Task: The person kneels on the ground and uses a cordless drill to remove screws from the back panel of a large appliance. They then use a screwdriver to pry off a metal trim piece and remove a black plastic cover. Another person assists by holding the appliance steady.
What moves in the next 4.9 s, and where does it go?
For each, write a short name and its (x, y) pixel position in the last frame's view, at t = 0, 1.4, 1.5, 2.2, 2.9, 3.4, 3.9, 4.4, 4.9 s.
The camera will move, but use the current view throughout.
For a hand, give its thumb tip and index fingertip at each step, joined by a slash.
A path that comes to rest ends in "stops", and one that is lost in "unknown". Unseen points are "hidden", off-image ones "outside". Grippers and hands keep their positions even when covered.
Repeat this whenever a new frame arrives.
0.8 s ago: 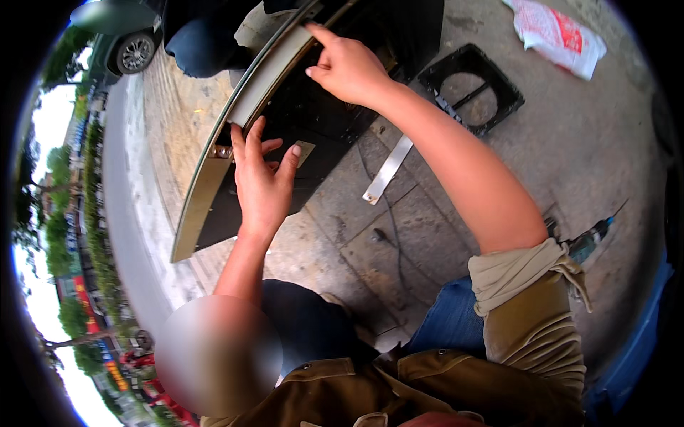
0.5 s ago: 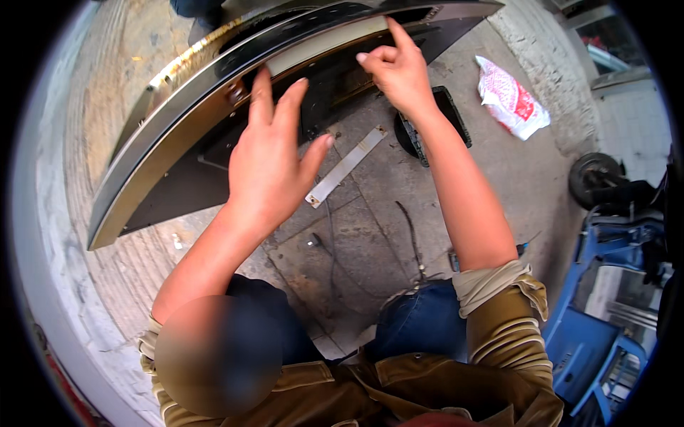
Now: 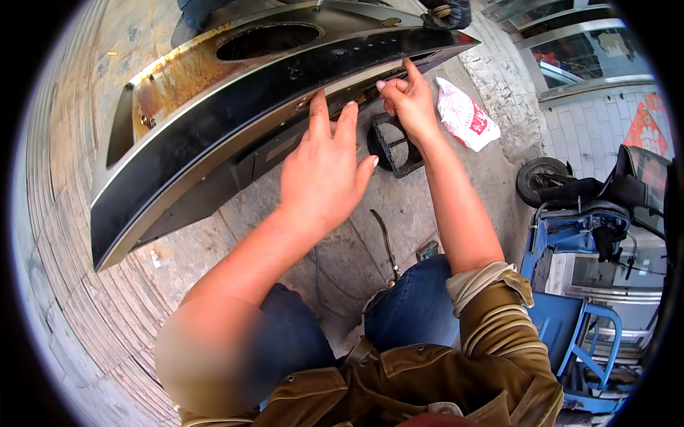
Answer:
long off-white rectangular panel: (361, 78) (363, 74) (363, 74) (363, 74) (363, 74) (362, 66) (357, 64) (362, 63) (375, 66)
left hand: (367, 160)/(348, 107) (361, 177)/(345, 122) (360, 177)/(345, 123) (359, 182)/(348, 129) (328, 163)/(319, 117) (338, 144)/(322, 94) (340, 127)/(305, 79) (345, 122)/(310, 79) (345, 121)/(313, 79)
right hand: (377, 86)/(403, 60) (387, 93)/(402, 68) (386, 94)/(401, 70) (385, 92)/(398, 69) (374, 71)/(384, 50) (376, 60)/(376, 68) (379, 47)/(369, 54) (384, 49)/(375, 40) (400, 44)/(393, 43)

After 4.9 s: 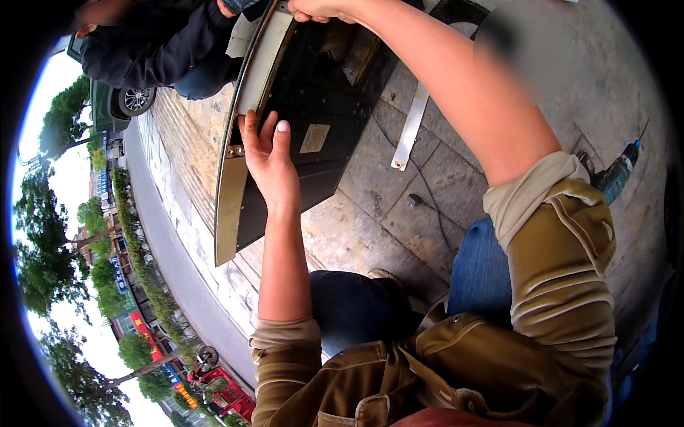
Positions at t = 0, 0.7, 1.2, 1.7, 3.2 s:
left hand: (280, 123)/(251, 111) (255, 117)/(238, 109) (247, 119)/(232, 114) (262, 116)/(240, 106) (260, 112)/(254, 110)
right hand: (286, 1)/(279, 11) (269, 26)/(274, 29) (271, 14)/(279, 19) (273, 14)/(284, 20) outside/(294, 8)

